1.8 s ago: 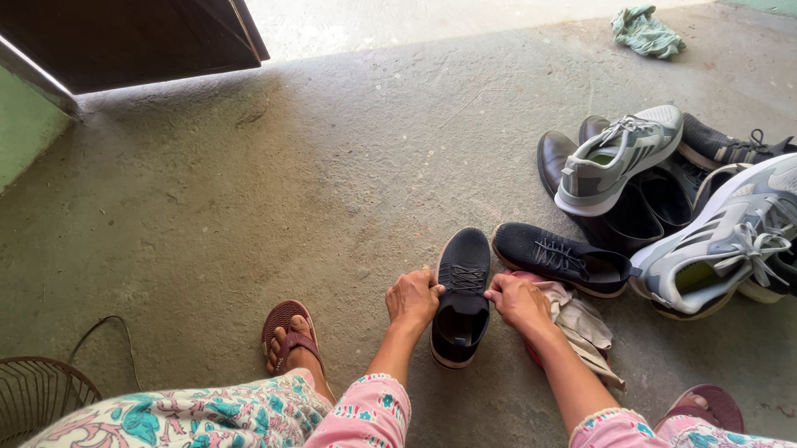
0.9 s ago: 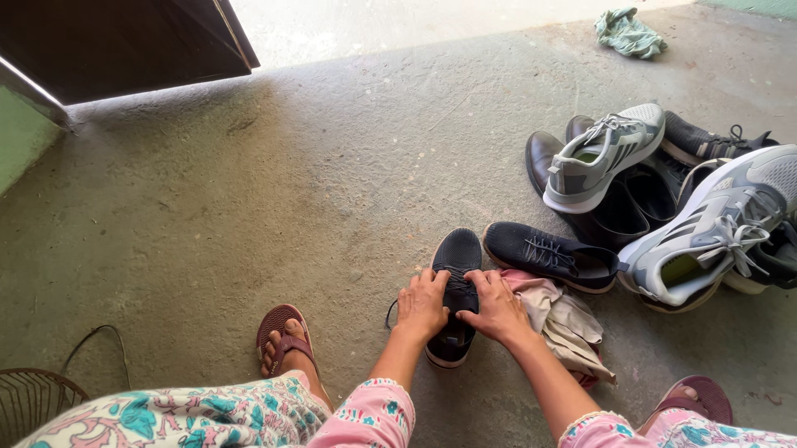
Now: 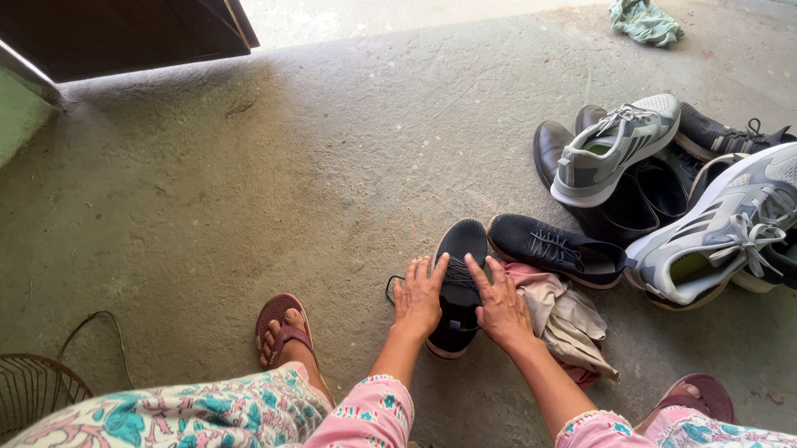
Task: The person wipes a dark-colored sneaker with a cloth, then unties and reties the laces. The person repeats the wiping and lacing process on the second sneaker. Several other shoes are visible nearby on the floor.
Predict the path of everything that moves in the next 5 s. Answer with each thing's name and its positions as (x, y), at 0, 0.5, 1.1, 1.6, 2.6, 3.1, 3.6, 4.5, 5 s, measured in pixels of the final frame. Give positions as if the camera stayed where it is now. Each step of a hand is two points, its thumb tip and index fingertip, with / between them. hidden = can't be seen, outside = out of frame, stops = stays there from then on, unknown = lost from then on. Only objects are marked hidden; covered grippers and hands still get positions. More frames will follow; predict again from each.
left hand: (427, 298)/(445, 254) (432, 304)/(438, 260) (442, 284)/(446, 263) (442, 291)/(447, 264) (443, 296)/(443, 266) (443, 291)/(439, 269) (448, 267)/(462, 250) (448, 273)/(452, 268) (438, 264)/(440, 259)
right hand: (480, 311)/(468, 257) (476, 311)/(490, 261) (471, 292)/(464, 279) (462, 290)/(467, 279) (471, 299)/(464, 266) (472, 280)/(472, 266) (478, 280)/(474, 262) (480, 285)/(481, 280) (467, 300)/(483, 281)

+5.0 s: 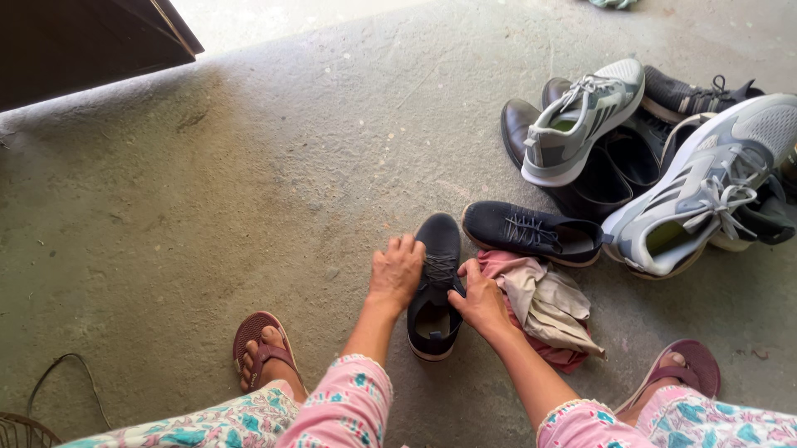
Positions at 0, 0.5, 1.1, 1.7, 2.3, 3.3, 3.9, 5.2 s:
left hand: (416, 261)/(418, 255) (431, 263)/(430, 261) (440, 274)/(436, 272) (416, 261)/(420, 253) (417, 270)/(423, 271) (424, 284)/(426, 276) (420, 277)/(422, 271) (435, 279)/(435, 278)

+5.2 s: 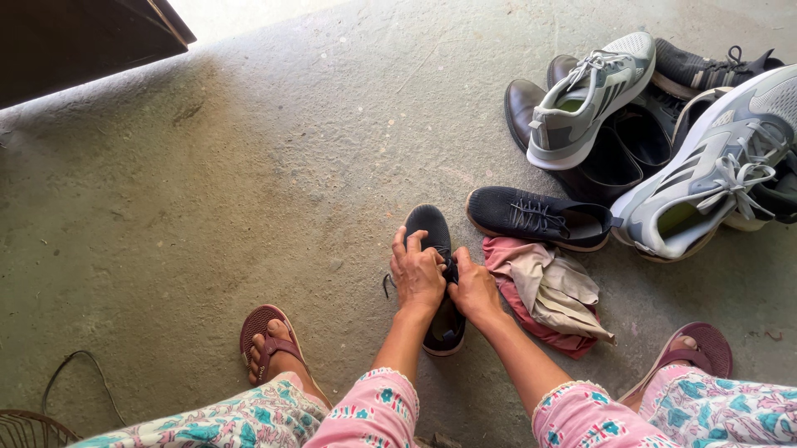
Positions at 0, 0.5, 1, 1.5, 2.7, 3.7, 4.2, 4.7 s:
left hand: (439, 265)/(440, 264) (401, 249)/(403, 235) (407, 259)/(410, 237) (410, 255)/(408, 238) (414, 271)/(412, 247) (416, 275)/(415, 249) (419, 278)/(418, 253) (432, 290)/(415, 252)
right hand: (454, 283)/(458, 256) (448, 257)/(450, 236) (430, 259)/(438, 252) (414, 256)/(421, 253) (441, 268)/(439, 256) (435, 256)/(437, 254) (464, 253)/(454, 249) (451, 264)/(452, 259)

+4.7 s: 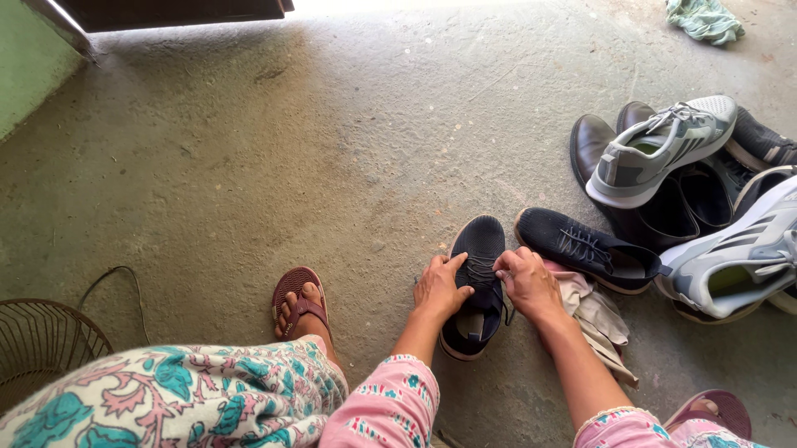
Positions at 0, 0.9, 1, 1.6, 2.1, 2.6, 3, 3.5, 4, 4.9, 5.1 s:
left hand: (472, 293)/(463, 253) (472, 296)/(463, 254) (472, 297)/(463, 256) (456, 305)/(463, 250) (452, 291)/(452, 235) (454, 292)/(451, 240) (453, 292)/(450, 242) (453, 287)/(455, 237) (451, 285)/(464, 246) (450, 295)/(453, 245) (450, 295)/(451, 246)
right hand: (497, 273)/(499, 268) (506, 277)/(507, 273) (507, 277)/(511, 273) (500, 275)/(503, 275) (510, 273)/(512, 271) (479, 264)/(482, 255) (485, 252)/(490, 253) (472, 269)/(482, 266) (475, 271)/(484, 272) (499, 257)/(499, 255) (494, 282)/(494, 273)

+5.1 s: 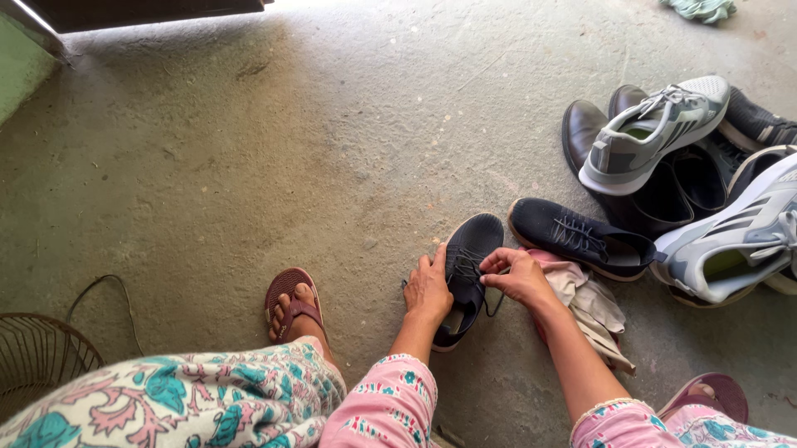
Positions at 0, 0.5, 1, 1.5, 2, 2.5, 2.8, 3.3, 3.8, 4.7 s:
dark knit sneaker with laces: (464, 280) (460, 278) (460, 279) (461, 283) (462, 286) (459, 275) (455, 274) (455, 271) (457, 273) (446, 272)
left hand: (441, 293)/(441, 243) (440, 293)/(434, 245) (441, 295)/(433, 248) (441, 299)/(433, 251) (441, 298)/(434, 254) (431, 287)/(432, 247) (431, 284)/(423, 243) (446, 273)/(440, 248) (447, 271)/(451, 261) (442, 266)/(431, 258)
right hand: (484, 278)/(485, 268) (481, 268)/(481, 263) (472, 282)/(470, 272) (473, 265)/(479, 271) (482, 286)/(484, 274) (490, 265)/(501, 263) (491, 264)/(501, 258) (472, 288)/(487, 283) (467, 295)/(486, 283) (467, 292)/(478, 269)

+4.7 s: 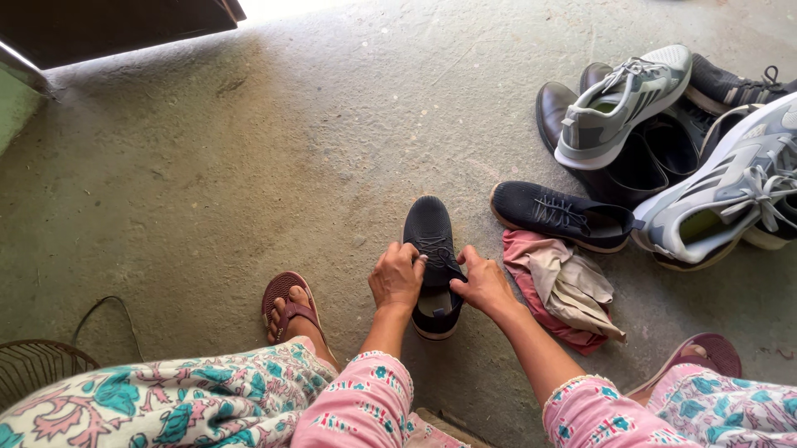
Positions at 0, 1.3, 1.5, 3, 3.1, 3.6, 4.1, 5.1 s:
dark knit sneaker with laces: (432, 265) (448, 253) stops
left hand: (426, 259)/(415, 252) (395, 250)/(390, 251) (382, 254)/(375, 256) (409, 262)/(408, 255) (412, 262)/(410, 258) (423, 245)/(421, 247) (470, 261)/(470, 252) (437, 234)/(439, 231)
right hand: (455, 283)/(464, 259) (504, 258)/(510, 261) (512, 263)/(520, 256) (499, 261)/(501, 261) (499, 263)/(501, 262) (505, 243)/(509, 242) (476, 228)/(474, 223) (440, 277)/(427, 270)

